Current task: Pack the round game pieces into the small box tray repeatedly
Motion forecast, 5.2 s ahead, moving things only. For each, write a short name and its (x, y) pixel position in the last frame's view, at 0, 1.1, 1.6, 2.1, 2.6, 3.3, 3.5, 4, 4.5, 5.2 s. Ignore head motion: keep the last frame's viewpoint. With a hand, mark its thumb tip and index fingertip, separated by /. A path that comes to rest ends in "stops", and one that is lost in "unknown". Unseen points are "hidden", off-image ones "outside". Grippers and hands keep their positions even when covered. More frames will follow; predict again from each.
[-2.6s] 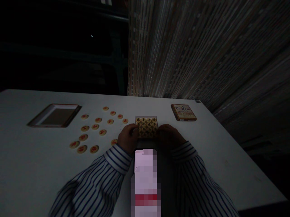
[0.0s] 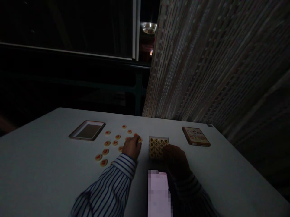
round wooden game piece with red character: (140, 140) (140, 138) (141, 139) (145, 143) (148, 146) (152, 149) (152, 149) (154, 149) (155, 149) hidden
left hand: (140, 143)/(140, 138) (141, 139)/(140, 134) (142, 141)/(141, 136) (147, 145)/(144, 139) (149, 148)/(148, 142) (153, 151)/(152, 145) (153, 152)/(152, 146) (156, 152)/(154, 145) (156, 152)/(155, 146) (161, 155)/(159, 149)

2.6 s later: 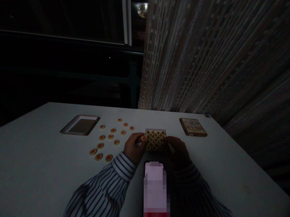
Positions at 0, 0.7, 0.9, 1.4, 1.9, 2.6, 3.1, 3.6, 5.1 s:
round wooden game piece with red character: (144, 139) (148, 141) (148, 141) (150, 141) (151, 142) hidden hidden hidden hidden
left hand: (145, 140)/(144, 135) (149, 143)/(148, 138) (149, 144)/(149, 138) (152, 144)/(150, 137) (152, 144)/(151, 138) (156, 147)/(155, 141) (156, 146)/(156, 142) (156, 147)/(156, 144) (148, 141)/(148, 141)
right hand: (166, 144)/(164, 140) (167, 143)/(165, 140) (166, 143)/(165, 140) (166, 143)/(165, 140) (165, 144)/(163, 141) (160, 149)/(159, 143) (158, 150)/(157, 144) (159, 151)/(158, 144) (161, 147)/(162, 142)

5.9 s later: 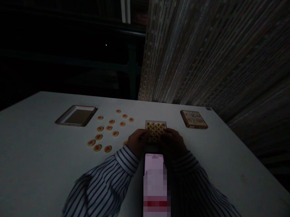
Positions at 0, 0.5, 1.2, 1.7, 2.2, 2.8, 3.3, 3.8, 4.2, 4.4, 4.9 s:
left hand: (149, 133)/(150, 133) (149, 133)/(150, 133) (149, 133)/(150, 133) (149, 133)/(150, 133) (149, 133)/(150, 133) (149, 133)/(150, 133) (149, 134)/(150, 133) (149, 134)/(150, 133) (145, 130)/(146, 130) (138, 125)/(139, 124) (120, 118)/(121, 117)
right hand: (161, 140)/(162, 135) (162, 140)/(162, 135) (162, 140)/(162, 136) (162, 140)/(162, 136) (164, 140)/(164, 135) (167, 141)/(167, 136) (167, 141)/(167, 137) (177, 134)/(176, 132) (178, 132)/(177, 132) (181, 131)/(179, 131) (180, 131)/(178, 130)

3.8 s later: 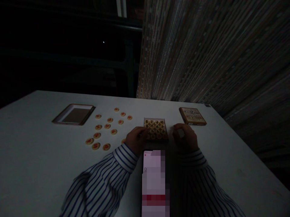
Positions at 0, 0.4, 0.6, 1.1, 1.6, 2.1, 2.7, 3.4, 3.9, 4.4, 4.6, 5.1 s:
round wooden game piece with red character: (114, 131) (114, 131) (114, 131) (114, 131) (114, 131) (114, 131) (114, 131) (114, 131) (114, 131) (113, 132) (113, 133) (110, 127)
left hand: (147, 131)/(148, 131) (143, 127)/(144, 127) (136, 123)/(137, 122) (116, 116)/(118, 115) (97, 117)/(99, 117) (89, 114)/(93, 114) (88, 121)/(93, 118) (95, 125)/(99, 121) (96, 126)/(100, 122) (97, 126)/(101, 123) (97, 126)/(101, 123) (100, 126)/(104, 122)
right hand: (175, 131)/(175, 129) (176, 129)/(175, 129) (179, 128)/(177, 128) (178, 127)/(176, 126) (176, 127)/(174, 127) (174, 128)/(173, 127) (144, 125)/(143, 122) (116, 135)/(114, 129) (114, 135)/(113, 129) (112, 135)/(114, 132) (112, 135)/(114, 131) (108, 130)/(109, 125)

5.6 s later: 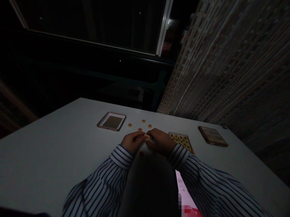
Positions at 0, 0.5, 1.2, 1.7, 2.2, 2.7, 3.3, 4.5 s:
round wooden game piece with red character: (147, 137) (148, 139) (150, 138) (154, 136) (162, 139) (168, 140) (176, 140) (179, 143)
left hand: (145, 137)/(146, 134) (147, 138)/(147, 136) (150, 136)/(149, 134) (155, 136)/(154, 133) (163, 138)/(161, 135) (169, 139)/(168, 136) (178, 138)/(178, 136) (180, 144)/(178, 143)
right hand: (148, 141)/(146, 135) (153, 143)/(151, 136) (175, 143)/(173, 137) (187, 143)/(183, 139) (194, 144)/(191, 141) (196, 146)/(193, 144) (198, 147)/(194, 145) (184, 146)/(180, 144)

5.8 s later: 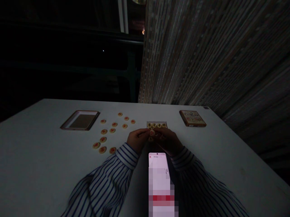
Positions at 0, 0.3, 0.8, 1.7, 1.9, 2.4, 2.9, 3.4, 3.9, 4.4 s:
right hand: (152, 136)/(151, 133) (152, 137)/(151, 133) (156, 135)/(156, 131) (157, 138)/(157, 135) stops

